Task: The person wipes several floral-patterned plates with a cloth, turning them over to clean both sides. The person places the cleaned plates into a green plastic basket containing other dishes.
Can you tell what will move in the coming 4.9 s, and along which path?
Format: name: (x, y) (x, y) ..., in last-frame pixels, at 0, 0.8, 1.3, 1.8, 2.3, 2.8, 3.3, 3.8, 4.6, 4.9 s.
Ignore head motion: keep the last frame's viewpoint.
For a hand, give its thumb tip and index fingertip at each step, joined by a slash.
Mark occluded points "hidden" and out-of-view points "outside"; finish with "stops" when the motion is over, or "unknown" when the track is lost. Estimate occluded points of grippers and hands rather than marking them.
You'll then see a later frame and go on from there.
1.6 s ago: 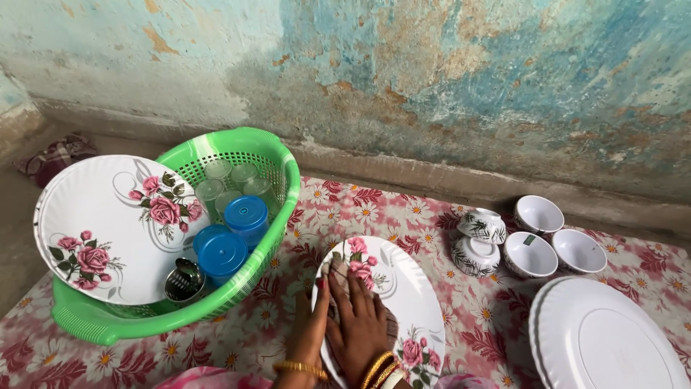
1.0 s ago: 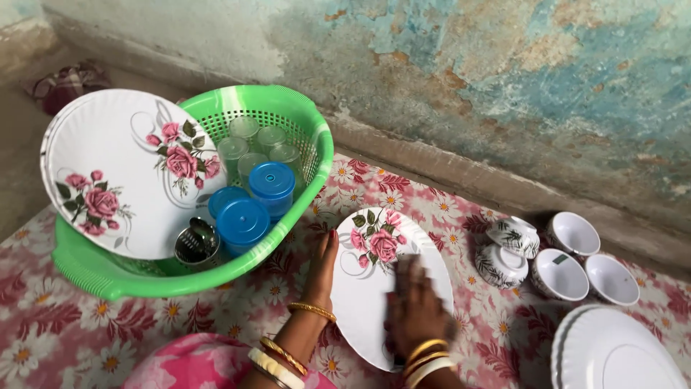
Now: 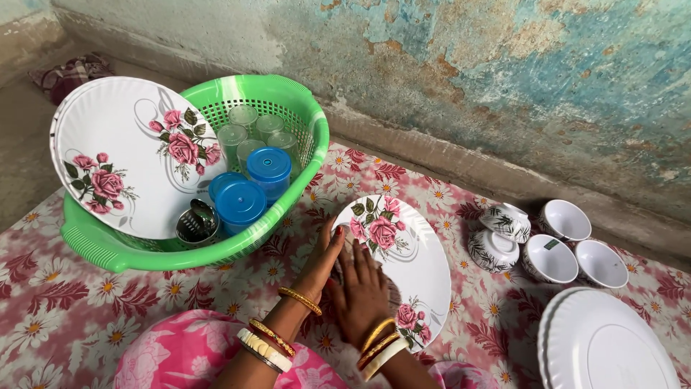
brown checked cloth: (369, 283) (370, 279) (429, 288) (383, 281) (400, 285) (422, 283) (367, 278) (411, 288) (387, 282) (404, 275)
left hand: (339, 229)/(336, 215) (334, 226)/(334, 215) (333, 224)/(338, 213) (333, 230)/(333, 218) (330, 230)/(336, 218) (330, 227)/(331, 221) (327, 230)/(329, 223) (330, 229)/(330, 222) (324, 223)/(342, 220) (331, 224)/(342, 226)
right hand: (332, 277)/(350, 238) (332, 277)/(349, 240) (400, 270)/(427, 247) (349, 279)/(366, 245) (368, 276)/(389, 245) (393, 270)/(417, 241) (329, 281)/(339, 241) (377, 278)/(396, 245) (355, 279)/(374, 241) (373, 271)/(392, 236)

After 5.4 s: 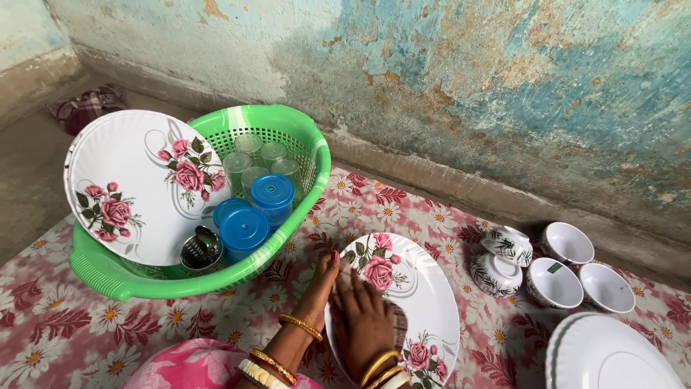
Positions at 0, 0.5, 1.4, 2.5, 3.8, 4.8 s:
brown checked cloth: (371, 313) (423, 319) (379, 315) (402, 311) (374, 314) (422, 273)
left hand: (334, 253)/(342, 259) (334, 254)/(332, 254) (335, 255)/(332, 252) (335, 259)/(333, 258) (327, 264)/(335, 267) (350, 283)/(346, 256)
right hand: (337, 311)/(341, 274) (396, 301)/(417, 272) (344, 312)/(356, 273) (369, 307)/(381, 269) (336, 316)/(348, 278) (394, 258)/(416, 226)

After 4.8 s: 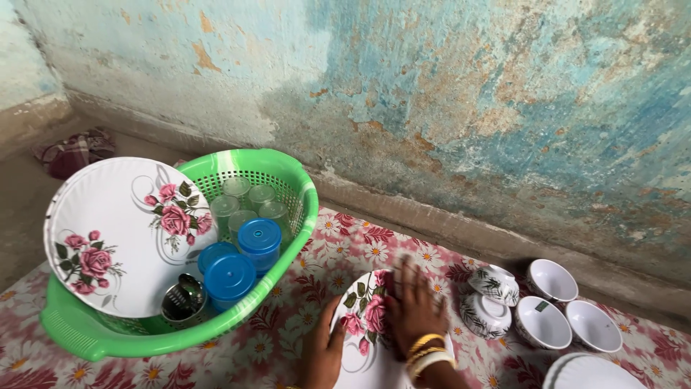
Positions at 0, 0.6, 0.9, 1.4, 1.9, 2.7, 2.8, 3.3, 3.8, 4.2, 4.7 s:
white plate with pink roses: (389, 348) (393, 364) (392, 363) (390, 363) (389, 363) (390, 365) (390, 363) (388, 364) (390, 361) (390, 360) (401, 361)
brown checked cloth: (415, 310) (385, 370) (385, 370) (383, 368) (442, 377) (443, 377) (430, 373) (404, 367) (374, 371) (430, 363) (401, 341)
left hand: (342, 324)/(337, 296) (334, 308)/(333, 298) (331, 304)/(326, 297) (331, 307)/(329, 298) (327, 307)/(330, 300) (325, 305)/(341, 296) (323, 304)/(337, 296) (333, 305)/(338, 291) (332, 305)/(338, 291) (336, 312)/(337, 291) (350, 318)/(353, 291)
right hand: (385, 296)/(406, 262) (347, 369)/(361, 324) (351, 370)/(357, 326) (352, 371)/(354, 328) (407, 353)/(423, 320) (406, 355)/(426, 325) (396, 356)/(420, 327) (372, 357)/(379, 318) (336, 376)/(337, 332) (398, 353)/(418, 326) (384, 344)/(383, 305)

